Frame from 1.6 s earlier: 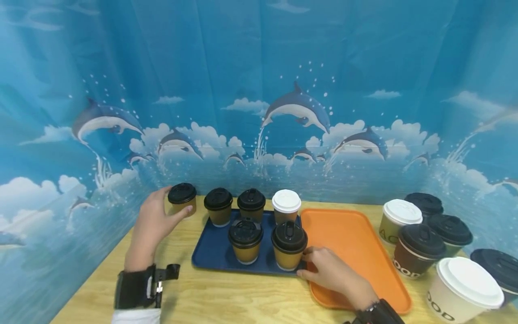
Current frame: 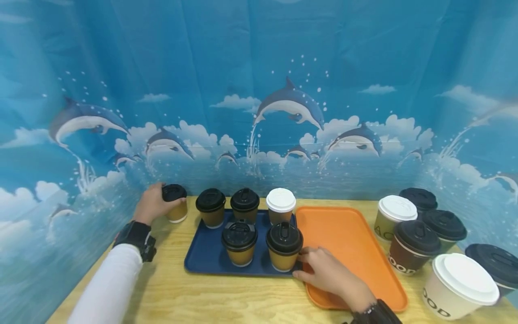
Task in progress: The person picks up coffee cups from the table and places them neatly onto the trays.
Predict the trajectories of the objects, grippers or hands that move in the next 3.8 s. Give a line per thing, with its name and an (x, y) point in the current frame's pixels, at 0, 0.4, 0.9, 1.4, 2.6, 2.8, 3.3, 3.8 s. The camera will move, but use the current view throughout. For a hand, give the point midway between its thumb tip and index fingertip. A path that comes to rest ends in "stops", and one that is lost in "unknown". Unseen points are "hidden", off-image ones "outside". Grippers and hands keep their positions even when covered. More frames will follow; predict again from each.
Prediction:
tan paper cup with black lid: (175, 202) (171, 206) (190, 235) (197, 242) (200, 246) stops
left hand: (173, 192) (168, 195) (190, 222) (199, 228) (203, 233) (208, 226) (289, 266) (322, 309)
right hand: (292, 269) (293, 270) (293, 270) (293, 270) (293, 270) (293, 270) (295, 269) (322, 240)

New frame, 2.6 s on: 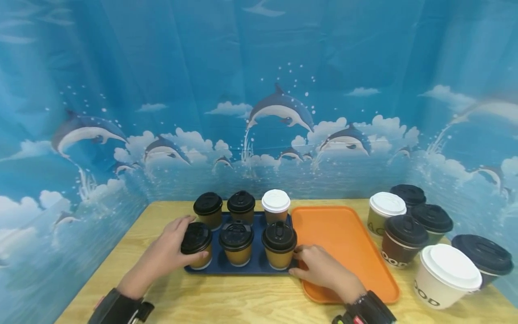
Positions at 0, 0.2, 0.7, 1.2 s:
left hand: (200, 234) (205, 227) (281, 261) (316, 302)
right hand: (288, 267) (288, 267) (290, 266) (314, 237)

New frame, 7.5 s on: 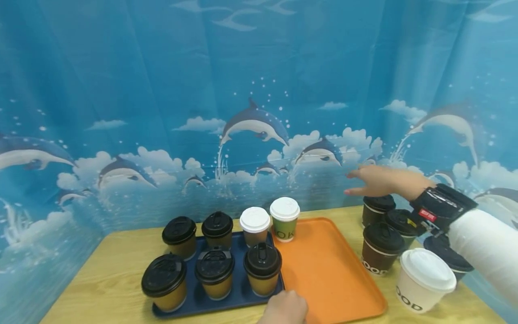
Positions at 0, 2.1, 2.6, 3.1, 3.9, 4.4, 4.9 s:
dark brown cup with black lid: (380, 249) (378, 243) (345, 231) (307, 234) (295, 245) stops
right hand: (344, 188) (367, 230) (337, 221) (301, 222) (287, 236) stops

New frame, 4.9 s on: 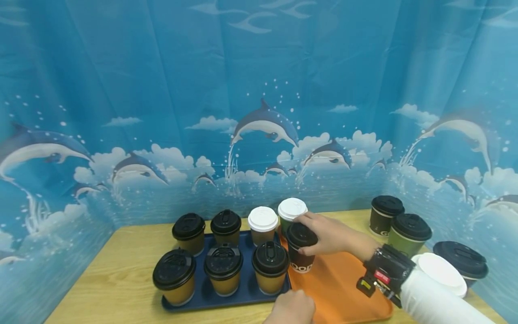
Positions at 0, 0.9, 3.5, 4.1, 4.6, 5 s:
white cup with white lid: (439, 276) (439, 276) (439, 276) (439, 276) (443, 298) (432, 289)
right hand: (294, 236) (298, 242) (329, 232) (412, 258) (416, 269) (407, 265)

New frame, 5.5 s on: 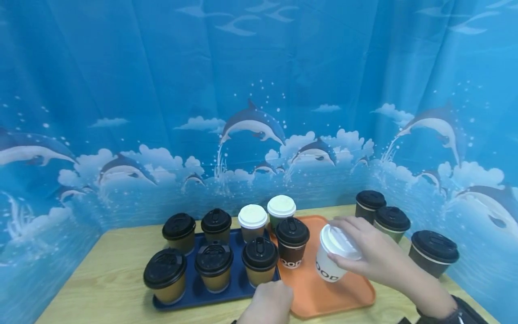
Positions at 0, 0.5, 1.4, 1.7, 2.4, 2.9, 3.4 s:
white cup with white lid: (336, 253) (304, 274) (304, 281) stops
right hand: (328, 242) (292, 261) (288, 269) (288, 268) (357, 226) (421, 231) (421, 240)

